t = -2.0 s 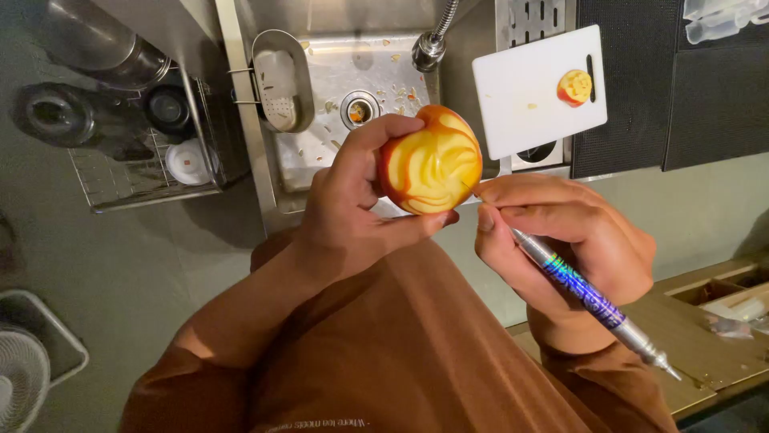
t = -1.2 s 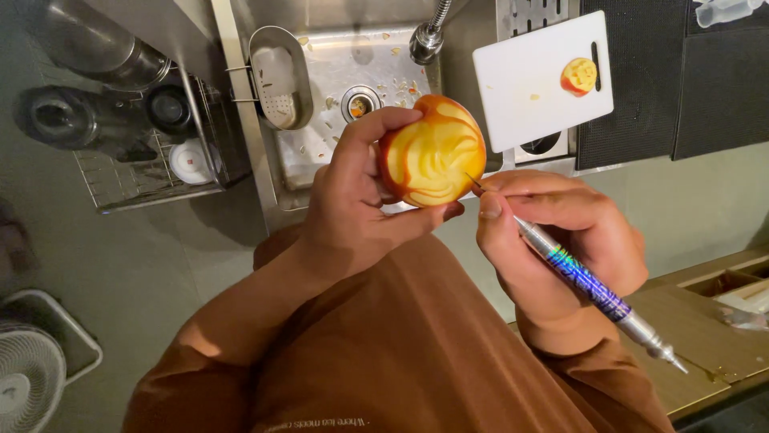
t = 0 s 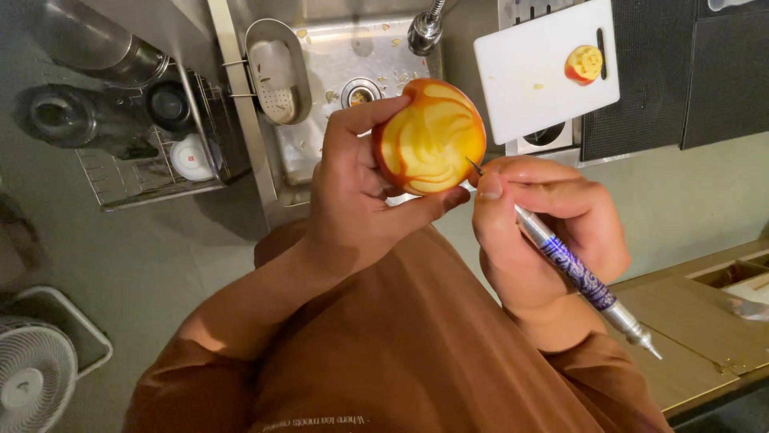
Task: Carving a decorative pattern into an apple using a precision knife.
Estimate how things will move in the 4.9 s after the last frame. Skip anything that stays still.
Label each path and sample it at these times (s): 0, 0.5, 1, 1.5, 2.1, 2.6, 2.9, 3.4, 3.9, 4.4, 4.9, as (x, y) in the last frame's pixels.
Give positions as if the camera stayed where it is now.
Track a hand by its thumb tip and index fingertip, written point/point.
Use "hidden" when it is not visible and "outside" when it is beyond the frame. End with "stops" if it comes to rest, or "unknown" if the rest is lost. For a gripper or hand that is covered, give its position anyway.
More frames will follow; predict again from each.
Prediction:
silver precision knife with purple patterned grip: (570, 265) (574, 261) (580, 256) (567, 262) (569, 262) (564, 260) (567, 263) (566, 268) (566, 272) (569, 276) (640, 265)
left hand: (449, 200)/(400, 113) (448, 198)/(403, 112) (440, 195)/(399, 105) (442, 198)/(399, 112) (444, 196)/(397, 109) (444, 195)/(395, 103) (446, 196)/(402, 102) (450, 193)/(404, 96) (451, 193)/(413, 89) (451, 197)/(412, 98) (436, 211)/(410, 103)
right hand: (489, 178)/(524, 194) (497, 176)/(525, 199) (505, 175)/(538, 193) (496, 176)/(523, 197) (496, 178)/(528, 190) (495, 175)/(526, 190) (495, 178)/(528, 194) (495, 179)/(523, 202) (491, 187)/(527, 199) (488, 185)/(526, 206) (553, 202)/(594, 204)

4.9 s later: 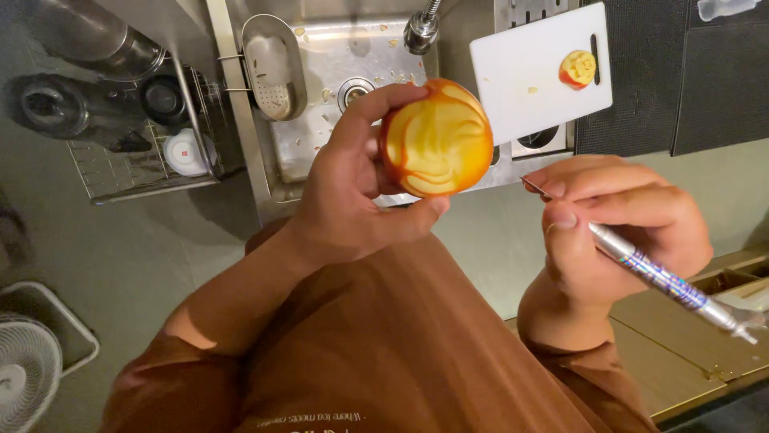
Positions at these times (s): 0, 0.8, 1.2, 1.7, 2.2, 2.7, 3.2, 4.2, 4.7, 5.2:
large carved red and yellow apple: (437, 138) (434, 161) (433, 159) (435, 159) (434, 153) (439, 148) (443, 141) (447, 134) stops
silver precision knife with purple patterned grip: (643, 266) (617, 244) (618, 244) (620, 245) (619, 245) (615, 246) (607, 253) (589, 245) (586, 241) (581, 247)
left hand: (440, 209)/(416, 101) (442, 233)/(432, 115) (439, 231)/(429, 113) (440, 229)/(432, 116) (438, 225)/(422, 111) (444, 220)/(427, 109) (451, 214)/(427, 107) (455, 203)/(428, 102) (458, 194)/(425, 103) (456, 195)/(421, 107)
right hand: (557, 202)/(598, 205) (486, 184)/(526, 187) (482, 186)/(524, 187) (482, 186)/(524, 187) (484, 178)/(528, 189) (498, 176)/(537, 188) (510, 178)/(546, 188) (516, 168)/(537, 191) (517, 164)/(535, 192) (511, 168)/(531, 192)

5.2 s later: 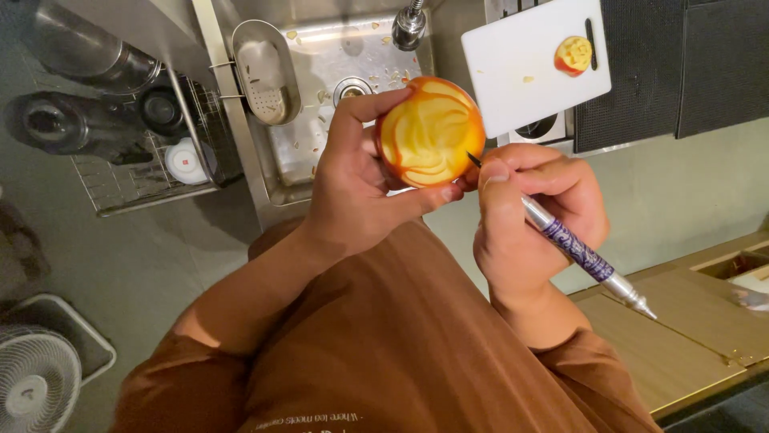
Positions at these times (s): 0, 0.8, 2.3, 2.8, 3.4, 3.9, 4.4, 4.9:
large carved red and yellow apple: (430, 132) (430, 126) (429, 117) (427, 124) (425, 121) (422, 117) (425, 120) (427, 122)
silver precision knife with purple patterned grip: (570, 243) (563, 231) (558, 233) (559, 256) (552, 255) (548, 248) (555, 265) (536, 265)
left hand: (444, 195)/(404, 108) (447, 185)/(402, 104) (446, 175)/(397, 96) (446, 196)/(397, 100) (442, 188)/(390, 99) (439, 177)/(393, 90) (446, 186)/(399, 91) (445, 187)/(399, 97)
right hand: (497, 165)/(519, 189) (497, 158)/(514, 181) (487, 159)/(506, 182) (498, 177)/(525, 193) (492, 171)/(517, 191) (475, 161)/(501, 185) (493, 179)/(525, 197) (475, 178)/(507, 196)

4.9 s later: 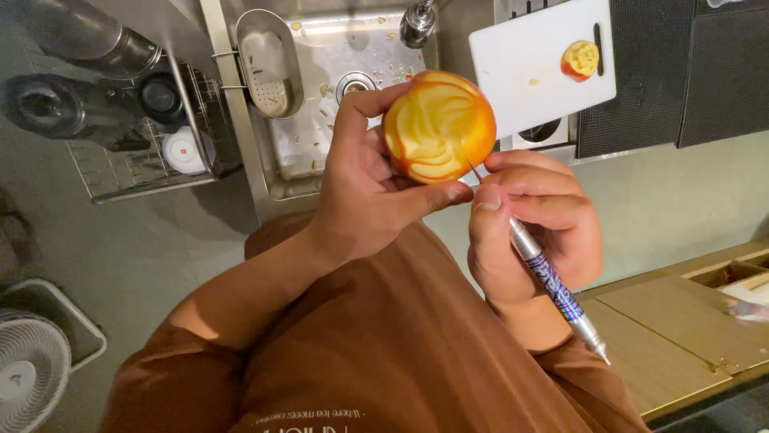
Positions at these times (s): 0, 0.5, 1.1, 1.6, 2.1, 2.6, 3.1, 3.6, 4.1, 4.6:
large carved red and yellow apple: (439, 126) (439, 126) (438, 136) (442, 145) (444, 148) (444, 144) (445, 140) (443, 140) (441, 137) (443, 144)
silver precision knife with purple patterned grip: (546, 274) (538, 280) (611, 278) (592, 251) (607, 241) (610, 226) (601, 224) (610, 211) (612, 247) (588, 254)
left hand: (455, 192)/(412, 100) (452, 188)/(407, 100) (453, 205)/(407, 115) (452, 215)/(414, 123) (450, 220)/(418, 123) (449, 219)/(423, 117) (452, 213)/(423, 114) (448, 211)/(424, 117) (447, 210)/(421, 108) (448, 216)/(426, 116)
right hand: (486, 185)/(518, 204) (483, 191)/(516, 211) (535, 200)/(568, 212) (509, 175)/(536, 199) (510, 174)/(537, 195) (511, 170)/(541, 183) (507, 168)/(535, 187) (510, 167)/(531, 191) (528, 171)/(555, 193) (491, 177)/(528, 194)

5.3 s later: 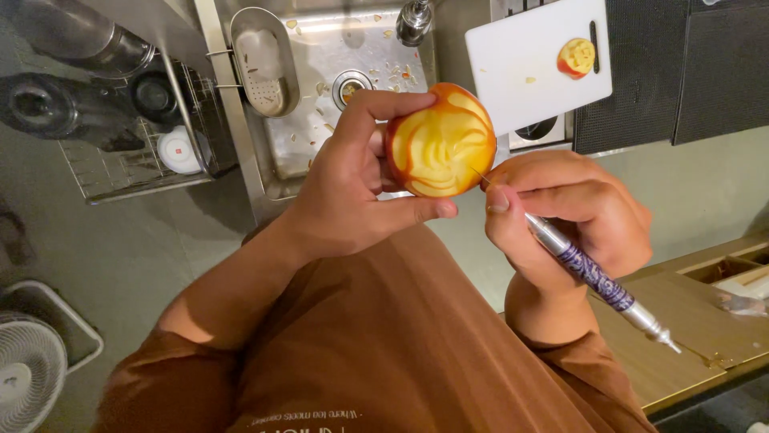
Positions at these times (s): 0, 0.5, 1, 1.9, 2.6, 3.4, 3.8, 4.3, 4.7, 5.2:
large carved red and yellow apple: (441, 141) (438, 141) (435, 141) (417, 133) (401, 123) (414, 128) stops
silver precision knife with purple patterned grip: (582, 265) (551, 275) (503, 269) (541, 244) (495, 235) (533, 260) (529, 261) (523, 265) (511, 270) (506, 269)
left hand: (446, 214)/(420, 112) (445, 210)/(414, 120) (451, 198)/(406, 128) (430, 194)/(392, 117) (429, 173)/(368, 108) (428, 189)/(375, 116) (434, 192)/(376, 117) (436, 192)/(373, 115) (437, 192)/(376, 118) (435, 191)/(376, 125)
right hand: (492, 178)/(532, 199) (478, 179)/(519, 204) (470, 172)/(496, 202) (457, 162)/(497, 179) (451, 147)/(481, 170) (469, 186)/(500, 198) (466, 183)/(498, 199) (463, 178)/(494, 199) (456, 181)/(484, 203) (450, 172)/(483, 198)

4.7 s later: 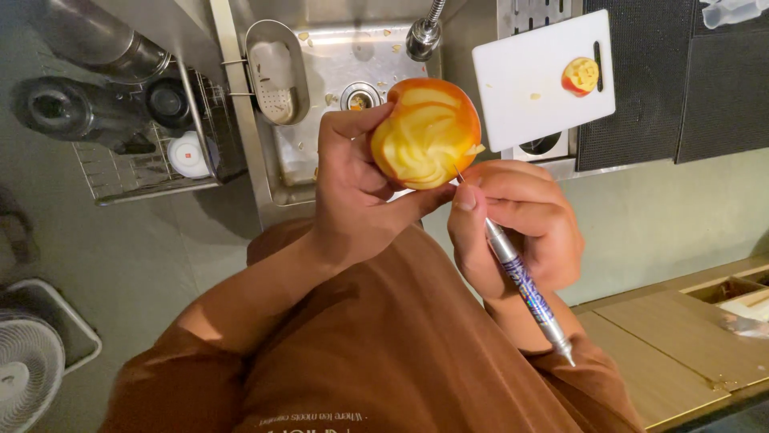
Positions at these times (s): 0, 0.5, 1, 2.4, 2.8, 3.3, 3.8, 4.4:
silver precision knife with purple patterned grip: (518, 272) (512, 271) (483, 263) (568, 209) (556, 261) (540, 260) (514, 270) (537, 261)
left hand: (444, 195)/(387, 121) (443, 194)/(387, 127) (442, 178)/(377, 132) (450, 200)/(391, 131) stops
right hand: (464, 184)/(492, 205) (459, 175)/(492, 200) (450, 165)/(480, 192) (491, 168)/(511, 184) (505, 190)/(527, 203) (482, 185)/(508, 203) (467, 182)/(494, 206) (477, 181)/(501, 202)

